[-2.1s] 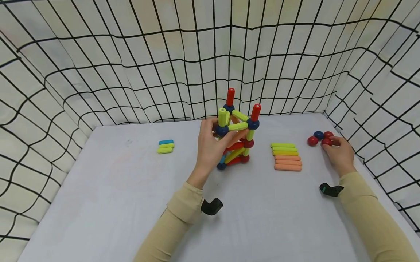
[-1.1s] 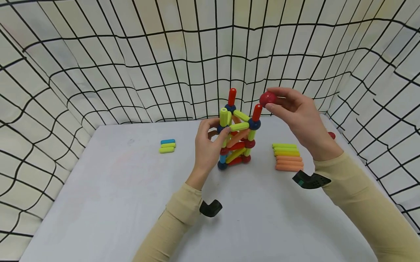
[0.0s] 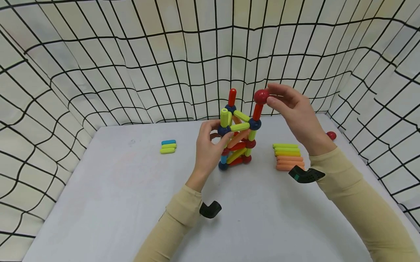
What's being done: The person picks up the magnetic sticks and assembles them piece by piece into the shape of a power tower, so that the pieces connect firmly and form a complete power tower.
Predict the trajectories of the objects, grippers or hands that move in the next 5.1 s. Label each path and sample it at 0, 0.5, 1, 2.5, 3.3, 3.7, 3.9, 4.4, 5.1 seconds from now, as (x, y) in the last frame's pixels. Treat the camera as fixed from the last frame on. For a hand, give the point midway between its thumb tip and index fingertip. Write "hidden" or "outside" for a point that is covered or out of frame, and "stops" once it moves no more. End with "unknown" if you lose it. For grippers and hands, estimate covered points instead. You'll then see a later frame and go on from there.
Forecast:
red magnetic ball: (261, 97) (262, 97) (264, 100) (265, 104) (265, 104) (265, 105) (266, 105) (265, 104) (264, 99)
red magnetic ball: (331, 135) (331, 135) (331, 136) (271, 90) (242, 87) (241, 86) (241, 86) (241, 86) (234, 86)
left hand: (221, 128) (221, 127) (221, 128) (218, 126) (218, 126) (218, 127) (218, 127) (212, 126) (213, 128)
right hand: (261, 94) (319, 102) (325, 130) (263, 89) (236, 85) (234, 84) (235, 85) (252, 108) (251, 123)

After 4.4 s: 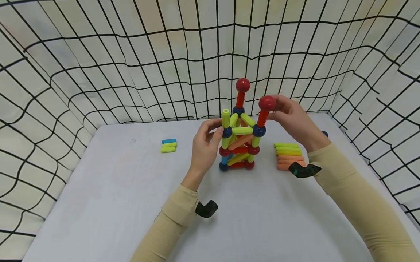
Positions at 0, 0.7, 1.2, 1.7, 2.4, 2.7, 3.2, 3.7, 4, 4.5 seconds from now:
red magnetic ball: (267, 103) (266, 98) (251, 82) (244, 80) (241, 81) (237, 83) stops
red magnetic ball: (243, 85) (236, 85) (222, 92) (221, 94) (222, 98) (224, 102) stops
dark blue magnetic ball: (325, 134) (325, 134) (325, 134) (325, 134) (325, 134) (325, 134) (323, 134) (309, 105) (284, 99) (266, 100)
left hand: (213, 125) (214, 127) (231, 136) (215, 124) (218, 123) (220, 125) unknown
right hand: (253, 107) (252, 123) (244, 111) (272, 109) (322, 123) (316, 131) (314, 129) (299, 103) (275, 97) (256, 99)

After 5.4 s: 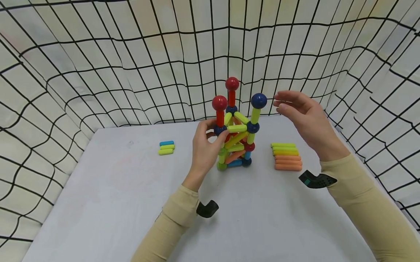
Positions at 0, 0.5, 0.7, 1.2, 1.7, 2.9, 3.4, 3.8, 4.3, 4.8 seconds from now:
long lime green stick: (283, 146) (283, 146) (283, 146) (283, 146) (283, 146) (285, 138) (260, 108) (246, 100) (244, 102) (242, 106)
right hand: (270, 103) (302, 128) (305, 131) (290, 133) (275, 139) (274, 137) (252, 106) (241, 102) (239, 104) (240, 107)

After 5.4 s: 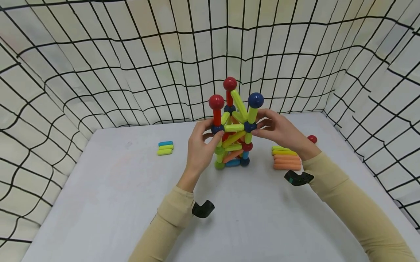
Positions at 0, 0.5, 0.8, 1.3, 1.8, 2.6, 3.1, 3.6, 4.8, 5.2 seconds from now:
red magnetic ball: (230, 84) (219, 96) (218, 98) (218, 100) (218, 104) (218, 103) (218, 103) (218, 104) (221, 105) (250, 108)
red magnetic ball: (217, 103) (250, 109) (252, 109) (253, 109) (255, 109) (255, 109) (255, 109) (255, 109) (257, 101) (250, 87)
dark blue magnetic ball: (256, 100) (250, 86) (249, 86) (247, 85) (243, 86) (243, 86) (243, 86) (240, 86) (232, 84) (217, 94)
long lime green stick: (240, 105) (234, 106) (234, 106) (233, 107) (232, 109) (232, 109) (232, 109) (232, 109) (229, 111) (232, 116)
long orange stick: (287, 167) (287, 167) (287, 167) (287, 167) (287, 167) (281, 144) (257, 109) (249, 103) (242, 105) (233, 103)
left hand: (212, 126) (230, 140) (217, 128) (214, 121) (215, 124) (215, 124) (215, 124) (215, 124) (213, 129) (227, 137)
right hand: (244, 124) (243, 115) (251, 118) (280, 144) (280, 167) (272, 146) (248, 111) (242, 108) (248, 125) (245, 114)

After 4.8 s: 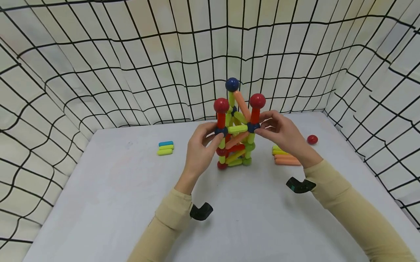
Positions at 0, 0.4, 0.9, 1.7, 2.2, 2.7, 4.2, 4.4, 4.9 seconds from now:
red magnetic ball: (221, 106) (250, 108) (252, 108) stops
red magnetic ball: (257, 101) (250, 87) (246, 86) (240, 87) stops
dark blue magnetic ball: (232, 84) (217, 94) (216, 97) (214, 103) stops
long lime green stick: (229, 111) (232, 116) (232, 116) stops
long orange stick: (242, 106) (232, 103) (232, 106) (228, 109) stops
long orange stick: (288, 162) (288, 162) (288, 162) (288, 162) (288, 162) (288, 166) (246, 103) (246, 103) (243, 105)
left hand: (213, 129) (227, 138) (210, 120) (211, 124) stops
right hand: (249, 125) (245, 114) (267, 125) (282, 159) (282, 162) (279, 167) (243, 114) (242, 114) (240, 113)

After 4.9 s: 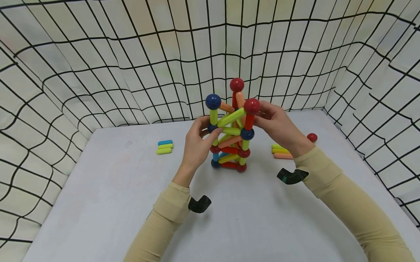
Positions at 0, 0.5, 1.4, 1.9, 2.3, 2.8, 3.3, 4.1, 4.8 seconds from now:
red magnetic ball: (252, 106) (252, 106) (258, 98) (259, 97) stops
red magnetic ball: (237, 85) (237, 85) (230, 83) (230, 84) (230, 84) (230, 84) (230, 84) (224, 88) (225, 88)
dark blue magnetic ball: (213, 102) (213, 102) (222, 105) (224, 105) (225, 105) (225, 105) (225, 106) (232, 111) (231, 111)
long lime green stick: (231, 118) (231, 118) (239, 115) (241, 115) (242, 114) (242, 114) (242, 115) (246, 115) (246, 115)
short lime green stick: (164, 151) (164, 151) (164, 151) (164, 151) (164, 151) (166, 151) (174, 154) (200, 116) (221, 100)
left hand: (210, 124) (207, 127) (212, 131) (172, 136) (154, 145) (155, 152) (167, 154) (193, 115) (212, 103)
right hand: (238, 112) (241, 116) (248, 124) (251, 124) (249, 123) (249, 123) (240, 129) (235, 132) (235, 132)

